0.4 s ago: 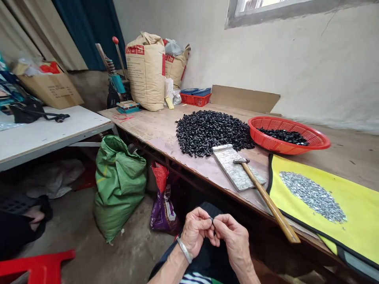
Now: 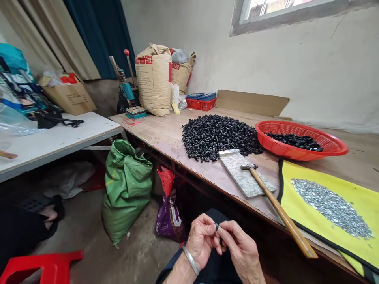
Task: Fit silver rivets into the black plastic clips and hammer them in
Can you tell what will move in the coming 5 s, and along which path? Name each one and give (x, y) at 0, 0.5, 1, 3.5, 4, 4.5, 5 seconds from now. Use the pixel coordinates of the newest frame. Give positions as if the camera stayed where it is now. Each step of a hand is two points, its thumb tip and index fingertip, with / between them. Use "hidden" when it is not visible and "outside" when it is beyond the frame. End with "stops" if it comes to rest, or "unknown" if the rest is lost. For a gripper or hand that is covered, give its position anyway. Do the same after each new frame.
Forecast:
wooden-handled hammer: (275, 204) (275, 204) (275, 204) (275, 204) (275, 204) (263, 188) (267, 189)
black plastic clip: (217, 226) (219, 234) (218, 233) (209, 220) (208, 212) (227, 193) (233, 176)
left hand: (216, 226)/(212, 226) (218, 233)/(213, 231) (219, 234)/(213, 230) (208, 219)/(203, 218) (207, 213)/(203, 213) (225, 192)/(221, 193) (235, 174)/(228, 176)
right hand: (219, 229)/(218, 234) (221, 231)/(223, 242) (217, 230)/(222, 239) unknown

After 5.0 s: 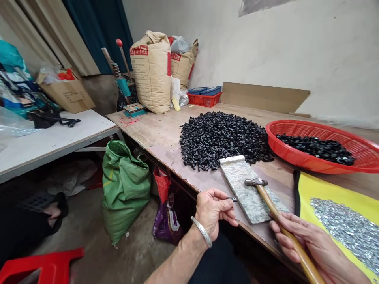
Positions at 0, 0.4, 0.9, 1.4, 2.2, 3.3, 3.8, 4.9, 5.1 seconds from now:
wooden-handled hammer: (280, 222) (292, 230) (291, 221) (289, 215) (286, 213) (278, 213) (274, 218) (291, 235) (291, 235)
black plastic clip: (233, 200) (238, 192) (236, 192) (235, 192) (235, 192) (236, 195) (221, 223) (230, 244) (232, 247)
left hand: (237, 199)/(227, 198) (243, 194)/(235, 191) (240, 195)/(234, 192) (239, 196)/(234, 193) (236, 196)/(234, 193) (238, 195)/(233, 193) (223, 228)/(217, 229) (222, 254)/(234, 263) (224, 254)/(232, 270)
right hand: (272, 219)/(277, 220) (278, 213)/(275, 215) (288, 227)/(285, 224) (288, 226)/(283, 210) (286, 226)/(281, 207) (276, 213)/(274, 214) (256, 220)/(250, 216) (232, 254)/(232, 241) (233, 254)/(232, 244)

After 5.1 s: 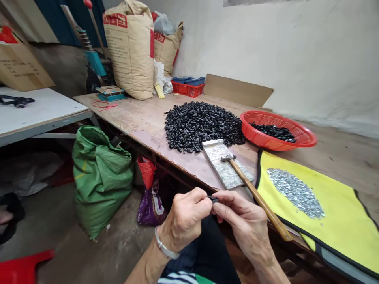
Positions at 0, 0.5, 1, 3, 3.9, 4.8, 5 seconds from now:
black plastic clip: (213, 200) (230, 210) hidden hidden hidden hidden hidden
black plastic clip: hidden hidden hidden (206, 175) (210, 203) (209, 212) (210, 213)
left hand: (207, 204)/(213, 214) (213, 212)/(214, 208) (189, 167)/(190, 168) (205, 163)/(206, 172) (215, 206)/(211, 201) (211, 215)/(209, 212) (213, 216)/(213, 214)
right hand: (214, 204)/(213, 198) (237, 206)/(239, 209) (270, 158)/(271, 162) unknown

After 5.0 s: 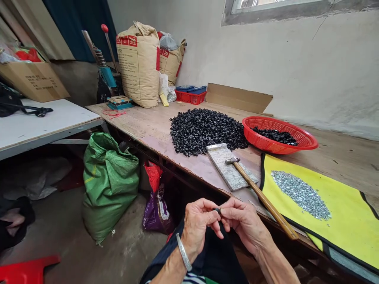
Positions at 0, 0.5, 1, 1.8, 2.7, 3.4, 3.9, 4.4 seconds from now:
black plastic clip: (218, 210) (217, 210) (219, 211) (214, 209) (218, 207) (218, 179) (225, 168) (225, 169)
left hand: (221, 213)/(220, 211) (221, 213)/(221, 210) (222, 214)/(220, 212) (219, 212)/(215, 211) (221, 209)/(218, 210) (220, 179)/(214, 180) (225, 171)/(224, 168) (224, 173)/(223, 169)
right hand: (221, 211)/(224, 213) (221, 208)/(225, 212) (222, 211)/(227, 215) (217, 207)/(222, 212) (222, 205)/(225, 211) (250, 188)/(253, 188) (248, 178)/(254, 185) (258, 188)/(257, 189)

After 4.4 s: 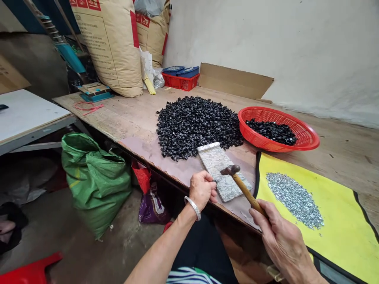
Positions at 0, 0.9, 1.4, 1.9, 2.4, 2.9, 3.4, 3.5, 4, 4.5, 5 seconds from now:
wooden-handled hammer: (253, 204) (241, 206) (237, 205) (251, 207) (226, 207) (247, 201) (236, 204) (234, 205) (230, 251) stops
black plastic clip: (215, 181) (212, 183) (212, 182) (212, 183) (209, 181) (211, 180) (195, 179) (193, 179) (189, 179) (189, 184) (203, 195)
left hand: (214, 185)/(213, 181) (213, 186)/(212, 183) (215, 184)/(211, 183) (215, 184)/(210, 183) (214, 185)/(210, 183) (213, 183)/(209, 182) (197, 178)/(193, 182) (194, 177)/(190, 181) (189, 177)/(186, 179) (193, 185)/(189, 183) (206, 199)/(202, 199)
right hand: (251, 209)/(249, 206) (249, 212)/(242, 195) (245, 214)/(241, 194) (251, 215)/(248, 191) (246, 216)/(241, 193) (249, 206)/(250, 190) (238, 206)/(240, 213) (238, 199)/(246, 209) (223, 159)/(222, 162) (221, 164)/(219, 167) (208, 189)/(209, 194)

